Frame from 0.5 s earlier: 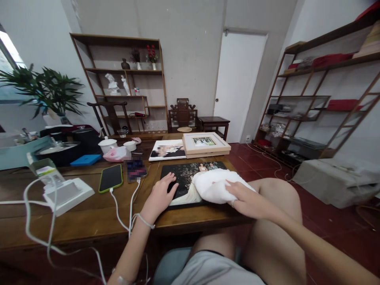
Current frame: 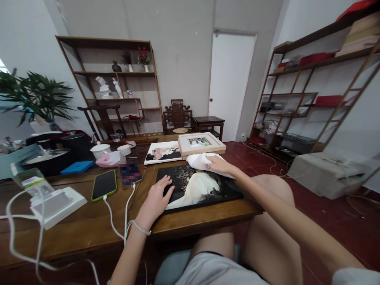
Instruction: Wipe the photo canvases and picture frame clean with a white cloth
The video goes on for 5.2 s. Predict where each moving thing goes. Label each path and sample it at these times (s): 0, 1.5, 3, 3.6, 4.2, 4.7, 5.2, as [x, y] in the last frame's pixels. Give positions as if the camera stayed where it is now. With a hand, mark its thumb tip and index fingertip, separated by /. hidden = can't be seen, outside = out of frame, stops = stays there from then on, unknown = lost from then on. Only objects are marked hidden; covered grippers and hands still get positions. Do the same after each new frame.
white cloth: [203, 162] [210, 193] [195, 174] [216, 170] [209, 178] [175, 167] [215, 166]
right hand: [210, 166]/[205, 166] [221, 213]/[212, 215] [192, 190]/[186, 187] [211, 179]/[206, 180] [216, 191]/[211, 193] [167, 174]/[164, 173] [215, 173]/[212, 175]

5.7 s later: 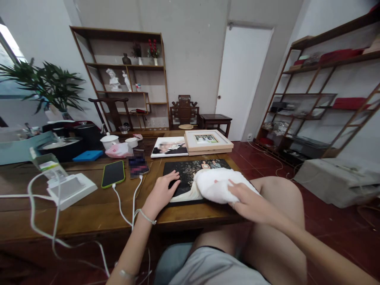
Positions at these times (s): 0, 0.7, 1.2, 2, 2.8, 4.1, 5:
white cloth: [222, 185] [217, 192] [222, 164] [221, 165] [218, 182] [234, 181] [232, 167]
black wedding photo canvas with white back and gold stand: [201, 181] [201, 181] [203, 181] [202, 181] [201, 187] [207, 162] [202, 177]
left hand: [180, 181]/[183, 178] [179, 181]/[182, 178] [179, 179]/[182, 174] [178, 179]/[180, 173] [156, 163]/[154, 156] [183, 173]/[183, 166] [170, 173]/[173, 172]
right hand: [234, 203]/[228, 205] [223, 215]/[213, 215] [220, 172]/[215, 173] [218, 172]/[214, 174] [206, 213]/[209, 199] [239, 144]/[235, 143] [241, 178]/[236, 185]

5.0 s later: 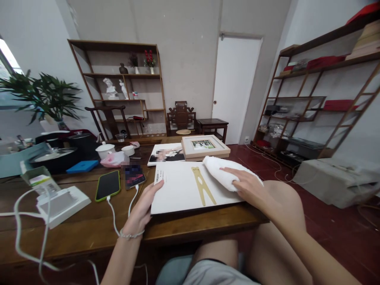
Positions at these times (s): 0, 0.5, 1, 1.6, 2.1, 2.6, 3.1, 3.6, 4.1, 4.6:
white cloth: [229, 173] [222, 179] [220, 167] [215, 178] [213, 175] [225, 187] [215, 173] [225, 186] [213, 167] [228, 195]
left hand: [167, 183]/[170, 181] [170, 194]/[159, 186] [170, 190]/[169, 182] [170, 193]/[170, 184] [171, 194]/[170, 184] [176, 194]/[175, 184] [175, 191]/[174, 182] [175, 191]/[173, 183] [173, 189]/[173, 181] [169, 189]/[170, 181]
right hand: [239, 185]/[234, 193] [231, 194]/[224, 198] [236, 179]/[227, 180] [222, 194]/[214, 195] [218, 187]/[211, 186] [236, 206]/[228, 207] [220, 184]/[213, 183] [236, 203]/[227, 205] [217, 178]/[211, 178] [240, 215]/[231, 215]

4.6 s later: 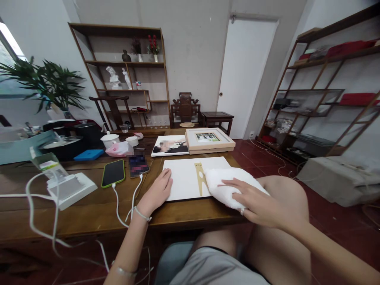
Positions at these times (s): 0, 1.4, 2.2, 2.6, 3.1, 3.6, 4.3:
white cloth: [232, 187] [195, 175] [188, 173] [198, 169] [184, 159] [218, 158] [230, 183]
left hand: [172, 179]/[173, 172] [172, 178]/[174, 172] [169, 170]/[169, 162] [175, 180]/[177, 172] stops
right hand: [242, 207]/[233, 206] [194, 192]/[186, 190] [185, 190]/[180, 190] [196, 178]/[193, 180] [175, 162]/[177, 163] [214, 169]/[214, 167] [244, 199]/[230, 198]

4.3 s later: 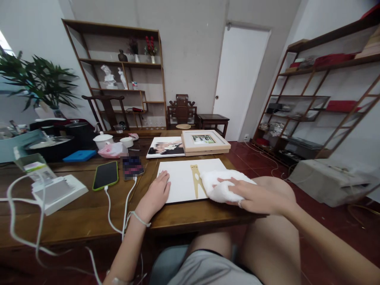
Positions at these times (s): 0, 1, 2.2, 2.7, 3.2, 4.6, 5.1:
white cloth: [226, 185] [219, 176] [203, 163] [208, 191] [197, 169] [195, 174] [186, 188]
left hand: [170, 183]/[172, 176] [170, 182]/[171, 176] [170, 182]/[172, 175] [170, 182]/[171, 175] [169, 182]/[171, 175] [169, 182]/[172, 176] [163, 170]/[165, 162]
right hand: [239, 201]/[226, 200] [229, 190]/[225, 189] [200, 175]/[193, 175] [211, 212]/[201, 209] [194, 182]/[190, 181] [186, 188]/[184, 184] [181, 212]/[179, 209]

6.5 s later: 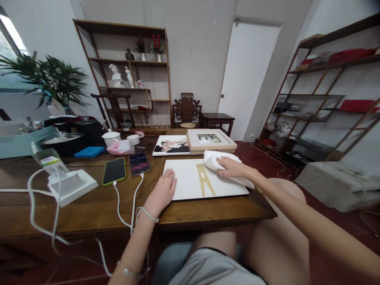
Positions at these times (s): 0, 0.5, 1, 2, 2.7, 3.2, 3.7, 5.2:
white cloth: [222, 162] [224, 170] [224, 172] [225, 177] [230, 180] [216, 160] [235, 191] [208, 164]
right hand: [218, 170]/[217, 170] [230, 185]/[224, 186] unknown

